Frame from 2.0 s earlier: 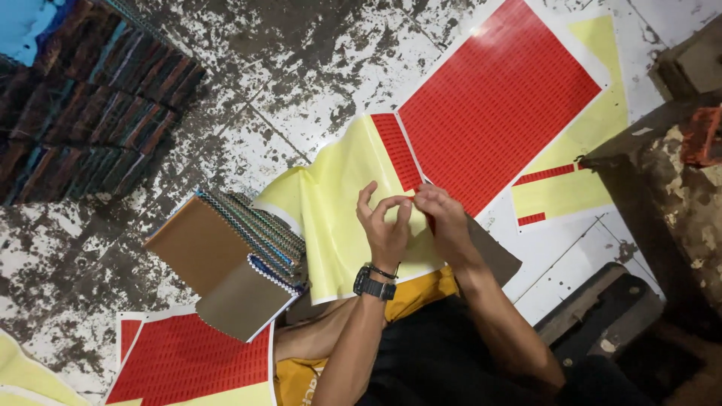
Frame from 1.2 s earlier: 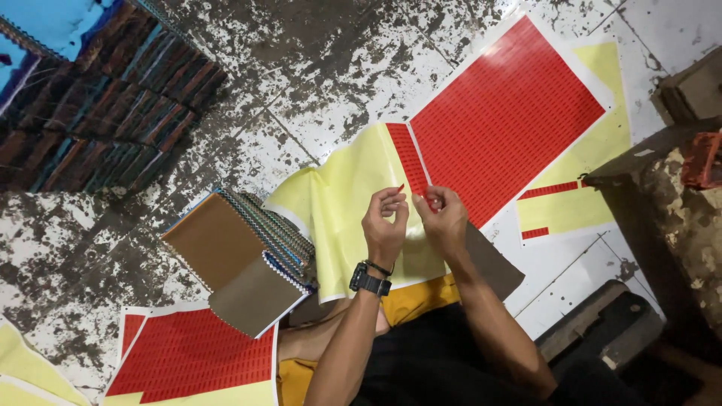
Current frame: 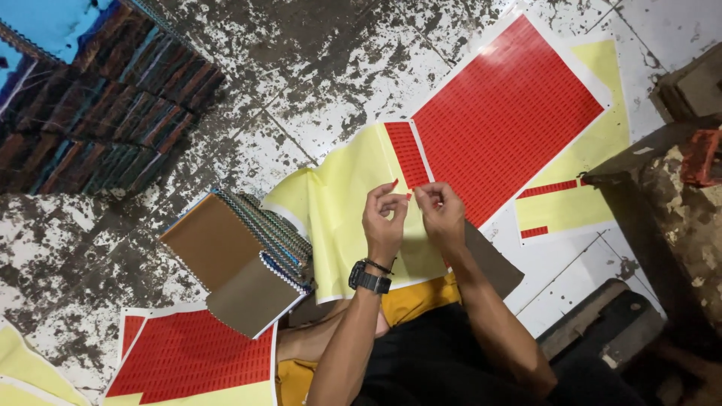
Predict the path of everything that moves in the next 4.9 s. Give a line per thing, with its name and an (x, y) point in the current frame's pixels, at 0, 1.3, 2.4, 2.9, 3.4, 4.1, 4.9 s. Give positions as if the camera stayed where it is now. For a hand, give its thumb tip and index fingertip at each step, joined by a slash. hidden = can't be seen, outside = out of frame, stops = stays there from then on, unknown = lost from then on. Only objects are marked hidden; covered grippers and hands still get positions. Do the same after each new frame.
small red sticker: (395, 182) (392, 177) (387, 176) (383, 181) hidden hidden (361, 165)
left hand: (406, 202)/(393, 186) (411, 208)/(387, 182) (404, 200)/(383, 178) (399, 203)/(380, 184) (409, 216)/(392, 182) (406, 205)/(385, 179) (401, 202)/(375, 170)
right hand: (415, 193)/(420, 191) (417, 219)/(413, 205) (415, 212)/(417, 189) (403, 212)/(406, 204) (408, 209)/(408, 209) (418, 189)/(425, 182) (407, 197)/(413, 187)

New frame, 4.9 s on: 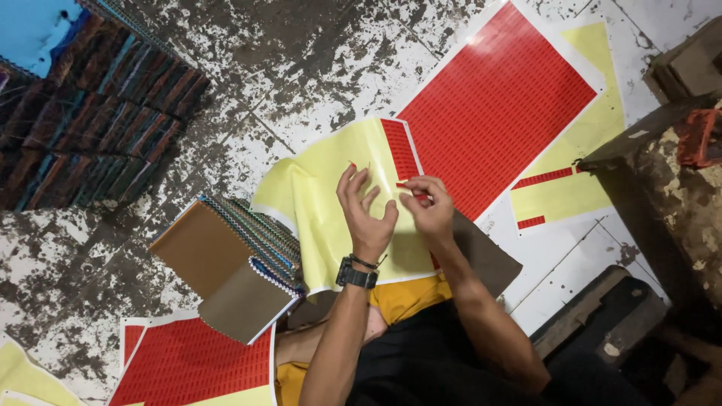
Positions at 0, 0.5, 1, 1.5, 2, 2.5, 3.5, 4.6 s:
fabric swatch book: (229, 263) (229, 263) (229, 263) (229, 263) (229, 263) (229, 263) (229, 263) (216, 299)
small red sticker: (352, 166) (348, 163) (342, 165) (342, 162) (347, 165) (344, 163) (337, 163) (146, 341)
small red sticker: hidden (368, 166) (360, 164) (373, 180) (373, 182) (373, 180) (367, 179) hidden
small red sticker: (402, 185) (387, 192) (388, 192) (388, 191) (386, 193) (386, 190) (380, 188) hidden
small red sticker: hidden hidden hidden (370, 220) (371, 223) (368, 214) (361, 214) (163, 394)
small red sticker: hidden hidden hidden hidden hidden hidden (365, 226) (173, 405)
left hand: (395, 201)/(366, 170) (393, 194)/(366, 170) (378, 185)/(359, 168) (352, 183)/(343, 166) (356, 185)/(347, 168) (348, 181)/(346, 167) (340, 181)/(340, 167) (100, 374)/(145, 333)
right hand: (401, 196)/(407, 185) (403, 184)/(415, 178) (405, 180)/(410, 176) (406, 177)/(418, 171) (407, 179)/(412, 174) (370, 226)/(376, 228) (390, 177)/(396, 175) (163, 329)/(159, 327)

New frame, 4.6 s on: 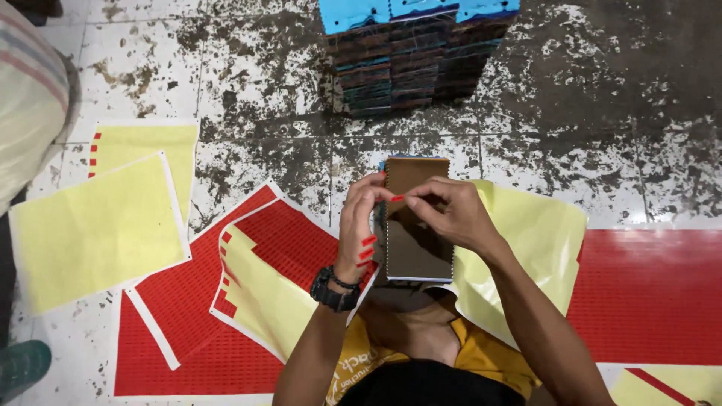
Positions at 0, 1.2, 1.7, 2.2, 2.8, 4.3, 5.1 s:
small red sticker: (397, 200) (392, 167) (398, 172) (402, 169) hidden hidden hidden
small red sticker: (369, 240) hidden hidden hidden (382, 215) (371, 204) (380, 210)
small red sticker: (367, 253) hidden hidden hidden (376, 223) (365, 214) (372, 218)
small red sticker: (364, 264) hidden hidden hidden (369, 229) (360, 222) (366, 225)
left hand: (368, 189)/(396, 195) (379, 184)/(391, 175) (378, 183)/(391, 170) (370, 180)/(378, 161) (387, 186)/(397, 163) (370, 182)/(377, 162) (384, 186)/(393, 164)
right hand: (412, 204)/(409, 200) (404, 176)/(401, 175) (409, 174)/(411, 169) (414, 167)/(416, 169) (412, 183)/(407, 178) (414, 202)/(416, 196) (408, 189)/(407, 185)

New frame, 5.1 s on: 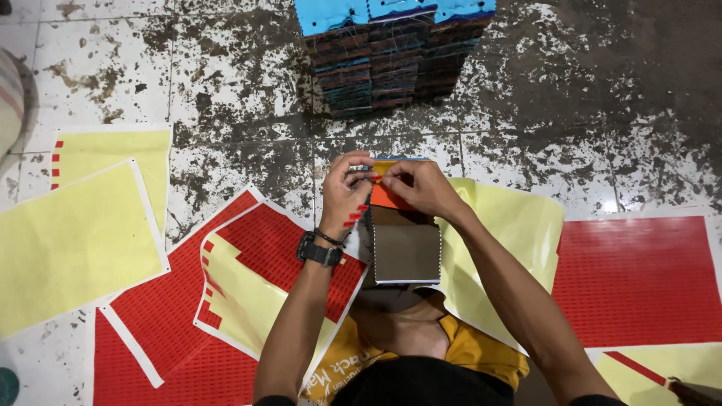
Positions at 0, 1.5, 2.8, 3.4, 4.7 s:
small red sticker: (362, 208) (351, 198) hidden (361, 192) hidden
small red sticker: (354, 217) (347, 208) hidden (356, 202) hidden
left hand: (365, 183)/(373, 161) (345, 174)/(346, 150) (361, 177)/(380, 170) (358, 168)/(368, 152) (366, 176)/(378, 172)
right hand: (389, 186)/(388, 182) (398, 174)/(400, 178) (393, 172)/(400, 154) (399, 199)/(401, 191) (393, 179)/(395, 174)

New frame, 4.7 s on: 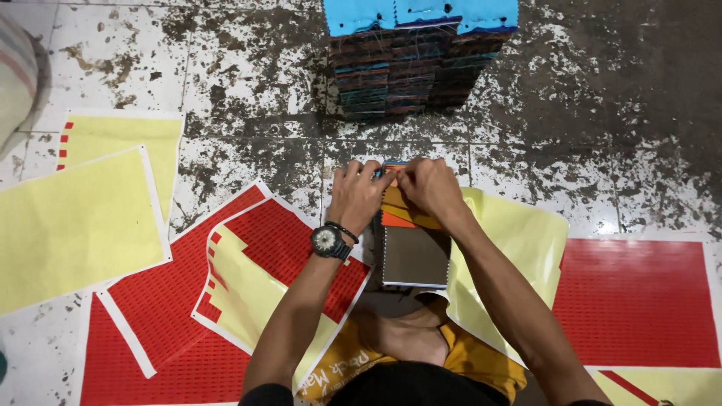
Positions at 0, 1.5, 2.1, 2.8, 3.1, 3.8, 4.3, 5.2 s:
small red sticker: hidden (394, 195) (394, 173) (393, 171) (397, 174) hidden hidden hidden
small red sticker: hidden hidden hidden hidden hidden (361, 212) (393, 197) (394, 174)
left hand: (378, 177)/(390, 175) (393, 147)/(397, 147) (363, 153)/(371, 146) (378, 175)/(391, 174) (379, 179)/(391, 177) (367, 171)/(377, 163) (399, 144)/(405, 142) (374, 176)/(380, 171)
right hand: (404, 182)/(406, 178) (408, 202)/(403, 202) (403, 182)/(399, 179) (400, 182)/(399, 176) (411, 176)/(413, 171) (413, 169)/(421, 176) (406, 204)/(399, 199) (403, 182)/(401, 180)

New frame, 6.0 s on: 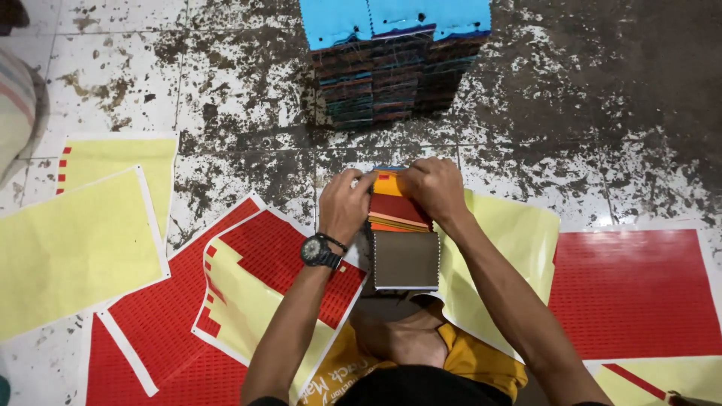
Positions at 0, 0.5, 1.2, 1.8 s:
left hand: (362, 187)/(374, 177) (371, 181)/(386, 195) (362, 174)/(375, 184) (380, 198)/(381, 192)
right hand: (405, 177)/(410, 178) (401, 229)/(400, 206) (400, 200)/(398, 182) (401, 282)/(399, 275)

